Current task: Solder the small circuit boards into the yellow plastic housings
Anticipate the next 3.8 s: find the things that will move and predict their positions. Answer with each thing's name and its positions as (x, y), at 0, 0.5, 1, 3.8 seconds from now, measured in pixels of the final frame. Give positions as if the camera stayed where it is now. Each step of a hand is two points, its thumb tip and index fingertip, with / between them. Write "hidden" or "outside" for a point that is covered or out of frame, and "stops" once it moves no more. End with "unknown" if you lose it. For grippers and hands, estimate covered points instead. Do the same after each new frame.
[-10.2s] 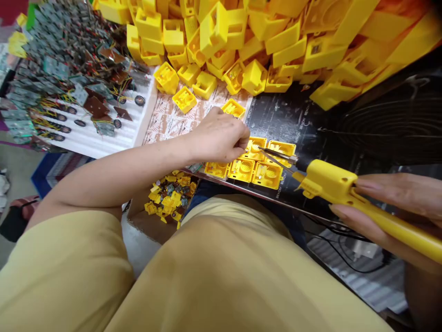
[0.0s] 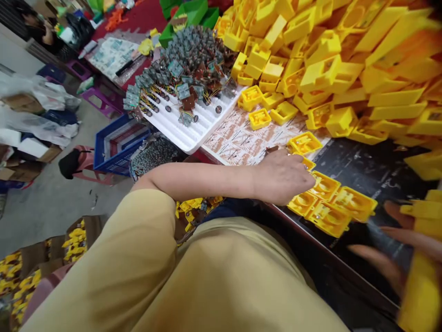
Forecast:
left hand: (292, 186)/(289, 192) (228, 88)/(235, 89) (330, 86)/(325, 91) (333, 178)/(325, 182)

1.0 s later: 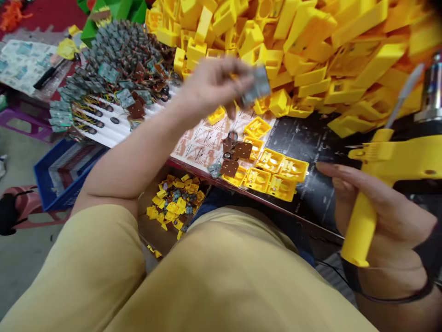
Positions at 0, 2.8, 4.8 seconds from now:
small wired circuit board: (256, 85) hidden (261, 162)
left hand: (258, 78)/(256, 83) (284, 155)/(280, 160) (155, 94)/(158, 97)

